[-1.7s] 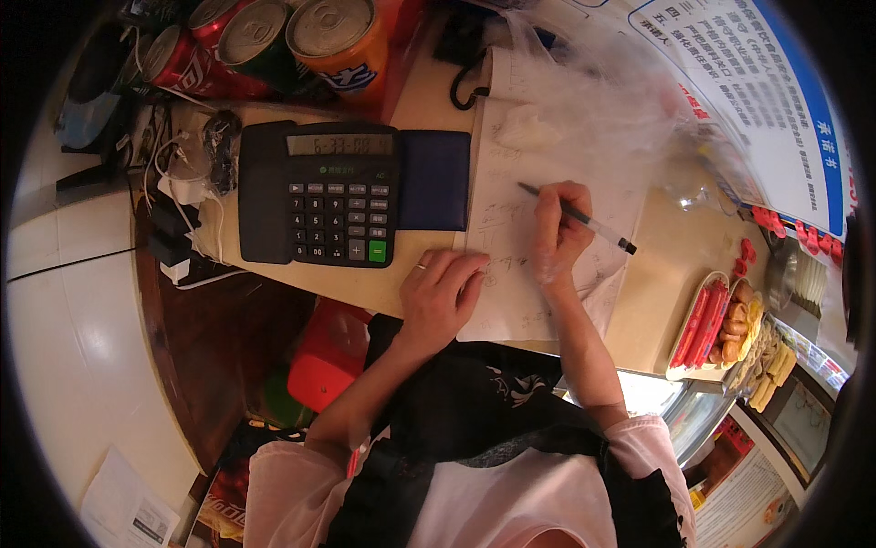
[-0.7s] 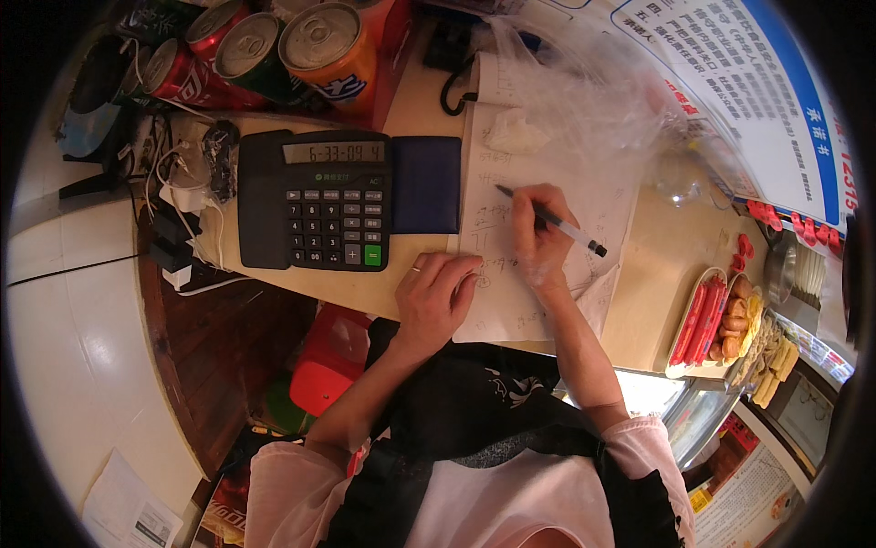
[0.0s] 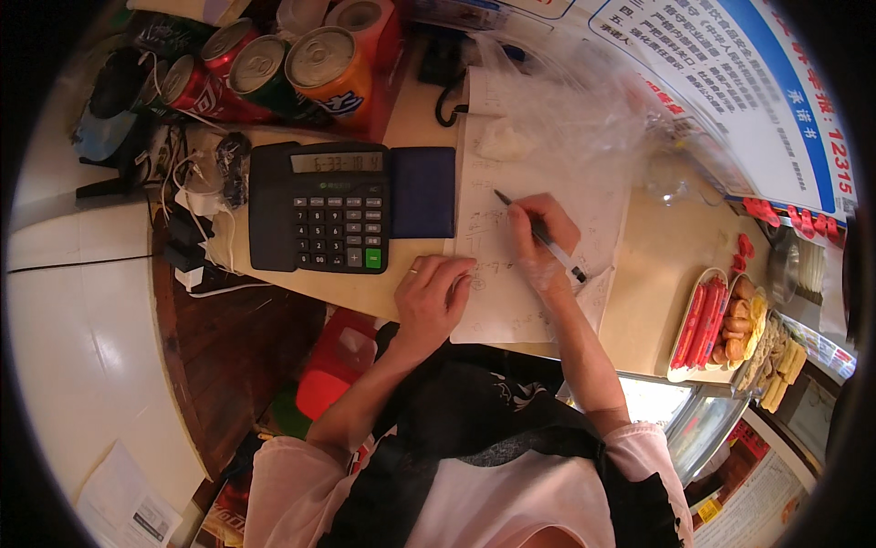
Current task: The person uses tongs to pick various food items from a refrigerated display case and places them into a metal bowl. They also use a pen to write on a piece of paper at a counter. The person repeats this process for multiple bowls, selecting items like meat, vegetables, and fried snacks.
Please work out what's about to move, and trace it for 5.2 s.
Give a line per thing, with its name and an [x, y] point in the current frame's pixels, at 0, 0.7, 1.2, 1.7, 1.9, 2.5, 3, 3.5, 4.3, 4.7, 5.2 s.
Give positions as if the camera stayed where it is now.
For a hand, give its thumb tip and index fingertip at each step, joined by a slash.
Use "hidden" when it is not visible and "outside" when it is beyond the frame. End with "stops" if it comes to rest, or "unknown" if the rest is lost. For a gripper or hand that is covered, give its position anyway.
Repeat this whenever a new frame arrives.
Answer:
black pen: [541, 236] [553, 236] [548, 231] [551, 231] [553, 234] [620, 250] hidden hidden hidden hidden hidden
left hand: [462, 277]/[469, 264] [463, 275]/[468, 264] [461, 277]/[468, 264] [465, 276]/[469, 263] [464, 276]/[469, 264] [427, 248]/[426, 236] [632, 330]/[635, 316] [614, 471]/[608, 474] [641, 448]/[653, 449] [640, 440]/[656, 444] [529, 493]/[549, 497]
right hand: [514, 207]/[520, 208] [520, 203]/[526, 205] [517, 200]/[524, 203] [525, 200]/[530, 206] [527, 200]/[532, 206] [560, 198]/[563, 184] [603, 375]/[623, 368] [510, 478]/[519, 475] [477, 500]/[478, 507] [482, 504]/[484, 512] outside

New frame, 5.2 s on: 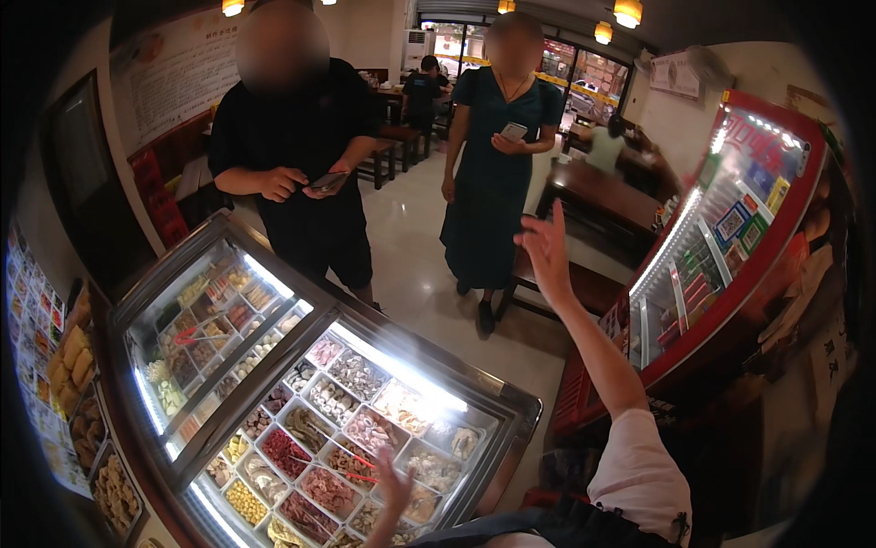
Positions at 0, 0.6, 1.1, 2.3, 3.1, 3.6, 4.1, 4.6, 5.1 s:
red-handled metal tongs: [344, 455] [344, 455] [344, 455] [344, 455] [344, 455] [344, 455] [344, 455] [354, 448] [386, 501]
left hand: [408, 469]/[379, 450] [403, 530]/[403, 527] outside unknown
right hand: [525, 244]/[553, 209] [497, 442]/[512, 421] [483, 454]/[499, 438] [492, 450]/[494, 433] [479, 503]/[480, 477] [452, 503]/[456, 478] [353, 484]/[346, 452] [360, 471]/[363, 444] [394, 509]/[402, 511]

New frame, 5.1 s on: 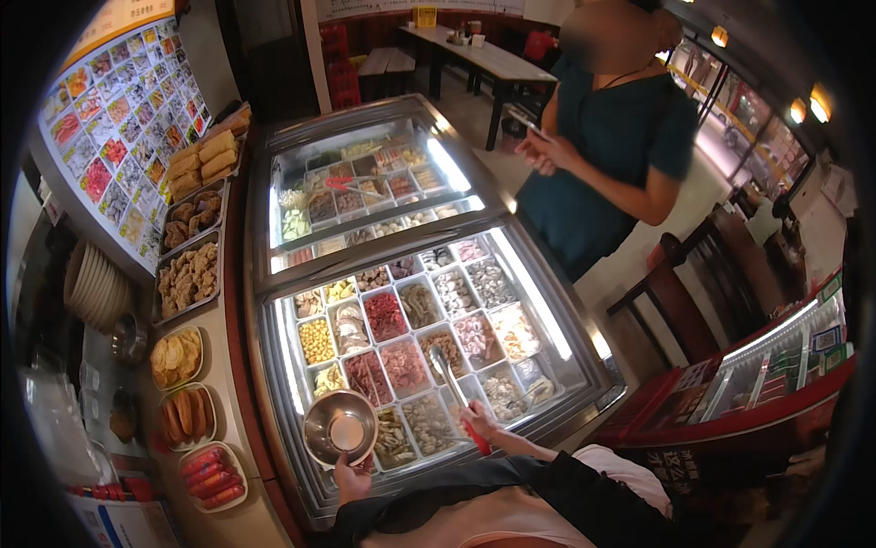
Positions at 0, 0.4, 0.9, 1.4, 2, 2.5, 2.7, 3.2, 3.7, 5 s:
metal bowl: [339, 427] [352, 445] [353, 449] [378, 446] [379, 444] [380, 444] [382, 445] stops
red-handled metal tongs: [458, 399] [467, 409] stops
left hand: [340, 451]/[347, 444] [352, 462]/[351, 461] [348, 471]/[344, 467] [366, 469]/[356, 464] [368, 467]/[355, 465] [369, 468]/[357, 465] [369, 468]/[357, 465] [372, 467]/[360, 464] stops
right hand: [460, 409]/[463, 417] [478, 428]/[484, 435] [477, 431]/[483, 439] [476, 429]/[482, 438] [477, 428]/[482, 437] [477, 429]/[482, 437] [476, 429]/[481, 437] [478, 428]/[482, 438] stops

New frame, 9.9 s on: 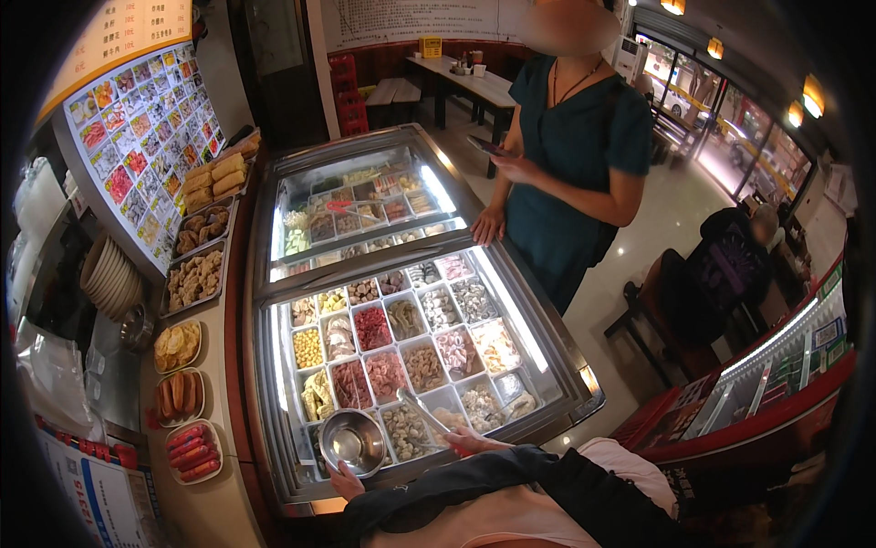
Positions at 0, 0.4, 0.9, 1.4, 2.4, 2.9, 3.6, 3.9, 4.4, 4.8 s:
red-handled metal tongs: [431, 419] [431, 419] [432, 420] [433, 420] [369, 399] [261, 442] [291, 418] [320, 374] [443, 407] [436, 415]
left hand: [339, 462]/[331, 460] [338, 463]/[329, 462] [341, 461]/[331, 460] [347, 460]/[338, 459] [346, 461]/[338, 459] [358, 460]/[349, 459] [343, 460]/[332, 455] stops
right hand: [443, 435]/[450, 443] [442, 436]/[451, 445] [445, 436]/[453, 441] [449, 431]/[456, 443] [413, 415]/[411, 400] [262, 489]/[238, 475] [290, 484]/[264, 470] [369, 390]/[367, 370] [449, 416]/[459, 426] [444, 432]/[457, 441]

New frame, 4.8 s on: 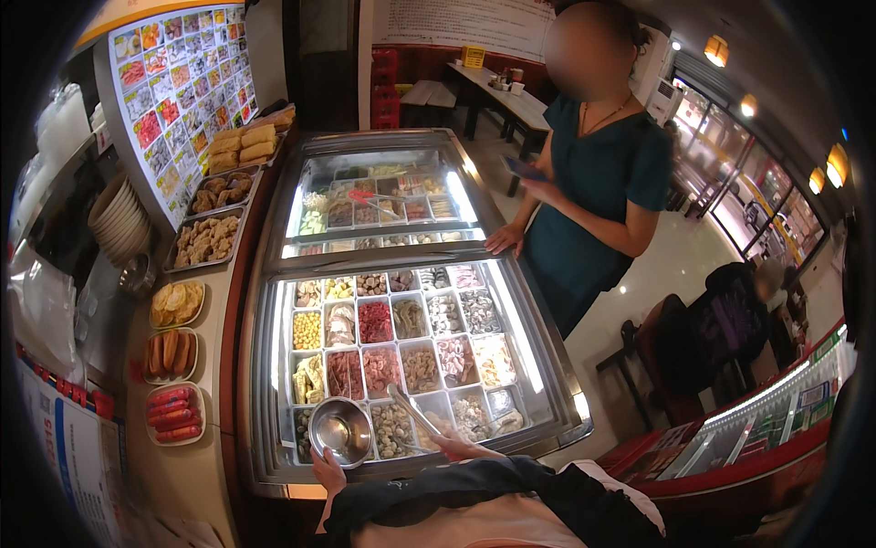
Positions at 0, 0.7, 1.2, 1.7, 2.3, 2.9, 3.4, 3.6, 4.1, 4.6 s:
metal bowl: [341, 432] [336, 434] [337, 433] [339, 433] [342, 434] [338, 434] [327, 405] [312, 302] [307, 267] [306, 298]
red-handled metal tongs: [423, 419] [421, 419] [419, 419] [419, 419] [416, 419] [424, 428] [389, 317] [379, 270] [375, 258] [372, 247]
sliding glass display case lid: [378, 204] [378, 204] [378, 204] [378, 204] [378, 204] [378, 204] [378, 204] [378, 204] [358, 221] [360, 206]
left hand: [322, 451]/[314, 447] [320, 451]/[310, 447] [321, 451]/[309, 449] [324, 449]/[313, 446] [319, 451]/[309, 449] [319, 455]/[316, 454] [300, 422]/[310, 420] [290, 313]/[299, 310] [293, 274]/[300, 272] [293, 306]/[300, 301]
right hand: [429, 437]/[439, 448] [427, 435]/[438, 447] [428, 436]/[440, 447] [430, 440]/[434, 423] [425, 438]/[434, 442] [430, 438]/[440, 445] [403, 333]/[408, 324] [384, 291]/[393, 286] [382, 279]/[388, 274] [382, 264]/[387, 254]

